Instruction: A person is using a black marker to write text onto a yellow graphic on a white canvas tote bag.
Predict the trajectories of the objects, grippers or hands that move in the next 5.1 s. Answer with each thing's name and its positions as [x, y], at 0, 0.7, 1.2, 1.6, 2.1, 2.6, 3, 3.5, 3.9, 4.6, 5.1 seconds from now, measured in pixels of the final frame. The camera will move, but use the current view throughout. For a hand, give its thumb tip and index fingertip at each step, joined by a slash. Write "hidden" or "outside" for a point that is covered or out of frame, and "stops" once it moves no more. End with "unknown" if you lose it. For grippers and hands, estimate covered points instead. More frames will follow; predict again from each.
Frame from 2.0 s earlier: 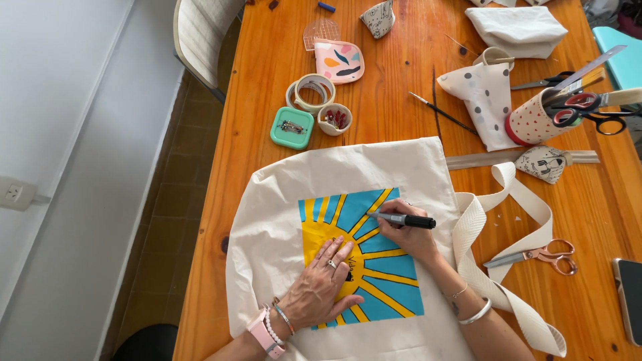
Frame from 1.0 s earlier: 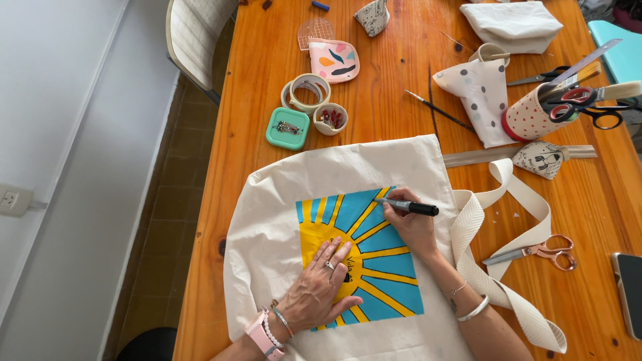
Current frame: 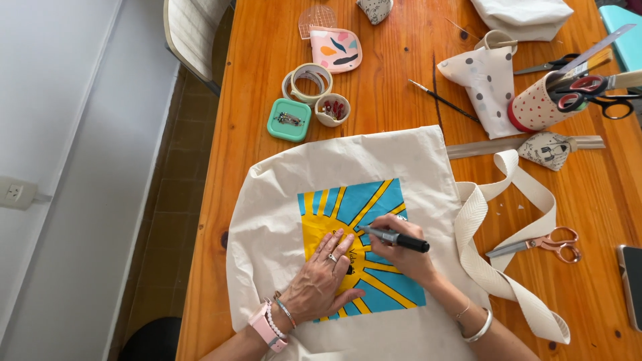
black marker with grey barrel: [396, 238] [391, 235] [397, 229] [403, 220] [410, 211] [418, 203] [424, 197] [425, 194] [422, 199] [430, 223] [377, 227]
white canvas tote bag with sun graphic: [347, 248] [347, 247] [347, 247] [347, 246] [348, 246] [348, 246] [348, 246] [348, 246] [347, 246] [355, 266] [352, 264]
left hand: [367, 291]/[353, 257] [367, 292]/[352, 259] [368, 292]/[352, 258] [368, 292]/[353, 257] [368, 292]/[354, 259] [368, 293]/[353, 259] [367, 293]/[354, 258] [368, 294]/[355, 256] [367, 293]/[353, 258] [349, 269]/[339, 258] [349, 273]/[336, 250]
right hand: [369, 237]/[372, 231] [367, 233]/[371, 228] [373, 228]/[375, 221] [378, 219]/[382, 212] [386, 208]/[390, 203] [394, 199]/[398, 194] [401, 193]/[404, 189] [405, 189]/[408, 183] [397, 197]/[399, 192] [402, 224]/[405, 211] [352, 232]/[354, 224]

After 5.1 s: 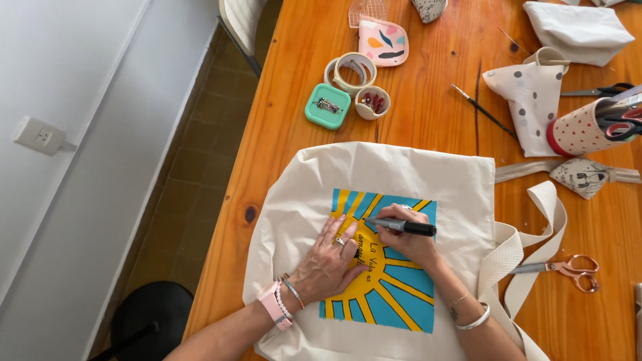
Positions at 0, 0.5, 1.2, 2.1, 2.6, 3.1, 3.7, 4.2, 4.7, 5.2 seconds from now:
black marker with grey barrel: [401, 226] [395, 227] [405, 215] [411, 229] [400, 231] [406, 222] [413, 213] [405, 230] [392, 220] [389, 220]
left hand: [369, 266]/[358, 242] [373, 271]/[360, 241] [374, 274]/[358, 247] [377, 284]/[360, 253] [377, 284]/[362, 248] [378, 284]/[362, 249] [378, 284]/[361, 251] [377, 284]/[362, 249] [373, 273]/[355, 246] [374, 273]/[356, 244]
right hand: [375, 227]/[379, 219] [371, 228]/[374, 220] [381, 213]/[385, 207] [381, 229]/[386, 222] [374, 232]/[378, 223] [382, 220]/[385, 214] [391, 208]/[395, 203] [379, 231]/[382, 223] [367, 221]/[370, 216] [366, 221]/[367, 214]

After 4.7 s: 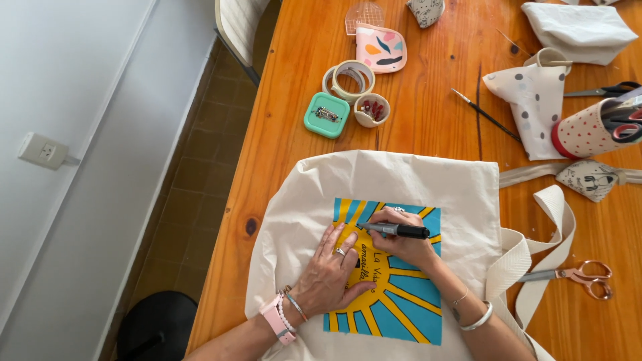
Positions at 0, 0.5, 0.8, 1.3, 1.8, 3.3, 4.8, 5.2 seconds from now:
black marker with grey barrel: [395, 229] [392, 228] [395, 223] [400, 214] [405, 219] [394, 213] [453, 219] [483, 249]
white canvas tote bag with sun graphic: [376, 265] [377, 264] [377, 265] [377, 264] [376, 264] [377, 264] [380, 279] [383, 302]
black marker cap: [357, 264] [357, 264] [358, 263] [358, 263] [357, 263] [358, 264] [339, 249] [366, 212]
left hand: [376, 285]/[357, 256] [377, 285]/[358, 254] [378, 286]/[359, 255] [378, 286]/[358, 255] [378, 287]/[358, 258] [379, 288]/[358, 255] [353, 267]/[334, 239] [364, 222]/[372, 216]
right hand: [370, 230]/[372, 225] [369, 230]/[369, 223] [371, 223]/[373, 216] [377, 213]/[380, 208] [378, 218]/[381, 211] [371, 213]/[375, 205] [442, 214]/[444, 199] [449, 234]/[451, 208]

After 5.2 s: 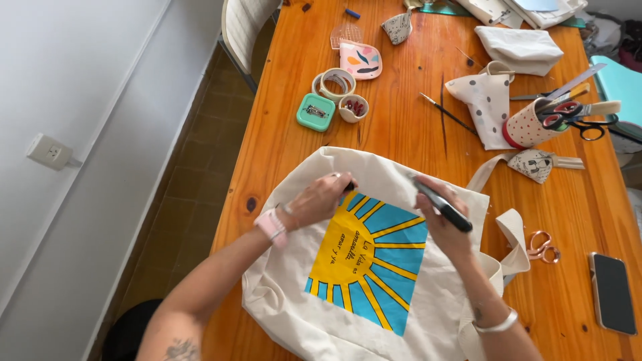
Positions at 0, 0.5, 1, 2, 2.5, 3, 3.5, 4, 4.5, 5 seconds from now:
black marker with grey barrel: [441, 206] [375, 197] [373, 202] [372, 194] [374, 188] [380, 210] [376, 208] [383, 201] [386, 195] [380, 202]
white canvas tote bag with sun graphic: [365, 261] [361, 250] [361, 242] stops
black marker cap: [349, 187] [341, 176] stops
left hand: [348, 195]/[354, 190] [344, 180]/[346, 180] [341, 218]/[345, 181] stops
right hand: [415, 196]/[416, 175] [353, 199]/[350, 194] [352, 206]/[352, 198] [351, 195]/[351, 187] [351, 189]/[355, 181] [354, 209]/[356, 203] [354, 208]/[354, 203] [362, 201]/[361, 193] [367, 195]/[367, 189] [357, 203]/[358, 196]

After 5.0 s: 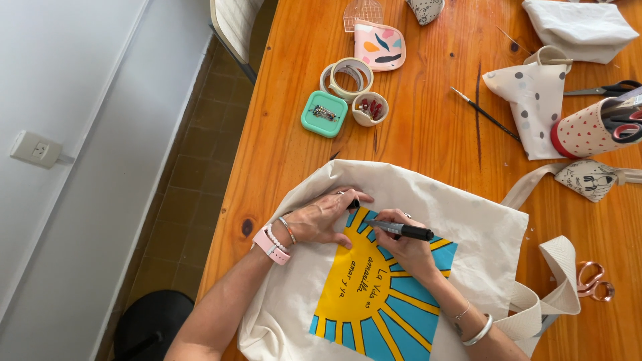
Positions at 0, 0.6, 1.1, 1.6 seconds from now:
black marker with grey barrel: [400, 229] [402, 235] outside [475, 310]
white canvas tote bag with sun graphic: [378, 279] [379, 280] [388, 319] [383, 321]
black marker cap: [353, 205] [353, 205] [340, 225] [367, 295]
left hand: [356, 250]/[355, 211] [357, 251]/[358, 211] [350, 261]/[355, 229] [366, 315]/[379, 287]
right hand: [373, 229]/[374, 221] [372, 235]/[375, 226] [592, 329]/[615, 325] [425, 303]/[427, 292]

